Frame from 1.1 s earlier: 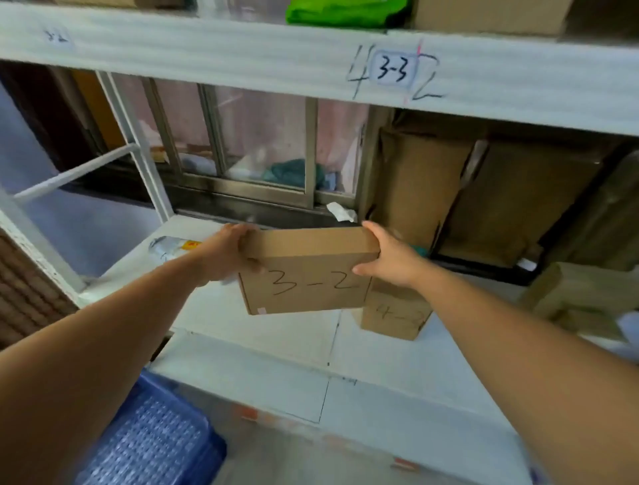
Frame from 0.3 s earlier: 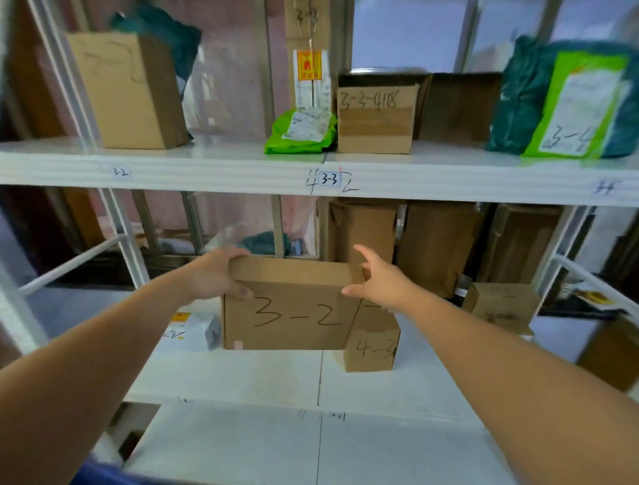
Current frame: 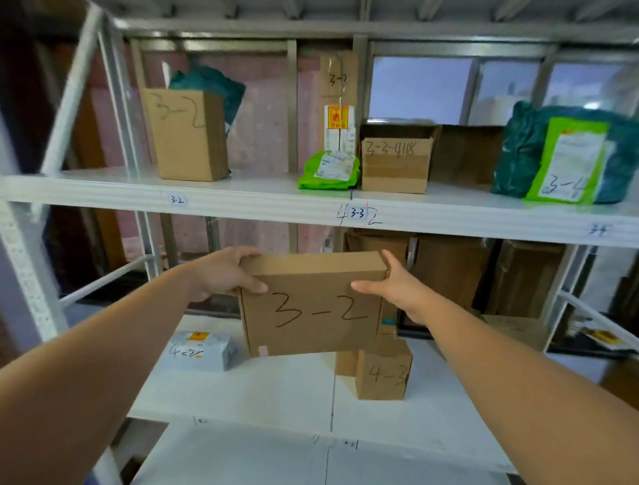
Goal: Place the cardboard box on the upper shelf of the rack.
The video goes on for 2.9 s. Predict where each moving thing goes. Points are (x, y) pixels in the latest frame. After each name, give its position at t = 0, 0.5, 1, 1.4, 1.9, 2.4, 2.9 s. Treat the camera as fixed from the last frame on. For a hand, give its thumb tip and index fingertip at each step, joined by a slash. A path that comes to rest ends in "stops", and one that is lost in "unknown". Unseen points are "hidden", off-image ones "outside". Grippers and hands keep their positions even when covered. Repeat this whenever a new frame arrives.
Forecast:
flat cardboard box marked 3-2: (313, 305) (264, 214) (235, 133) (237, 140) (189, 139) (173, 137) (166, 138)
left hand: (268, 291)/(270, 257) (202, 175)/(161, 149) (182, 153)/(154, 143) (206, 154)/(172, 142) (176, 148)/(130, 113) (170, 128)/(150, 70) (157, 143)/(146, 81)
right hand: (350, 285)/(374, 253) (313, 240)/(326, 216) (284, 151)/(306, 141) (285, 159)/(297, 146) (238, 165)/(259, 139) (200, 131)/(203, 68) (196, 139)/(194, 83)

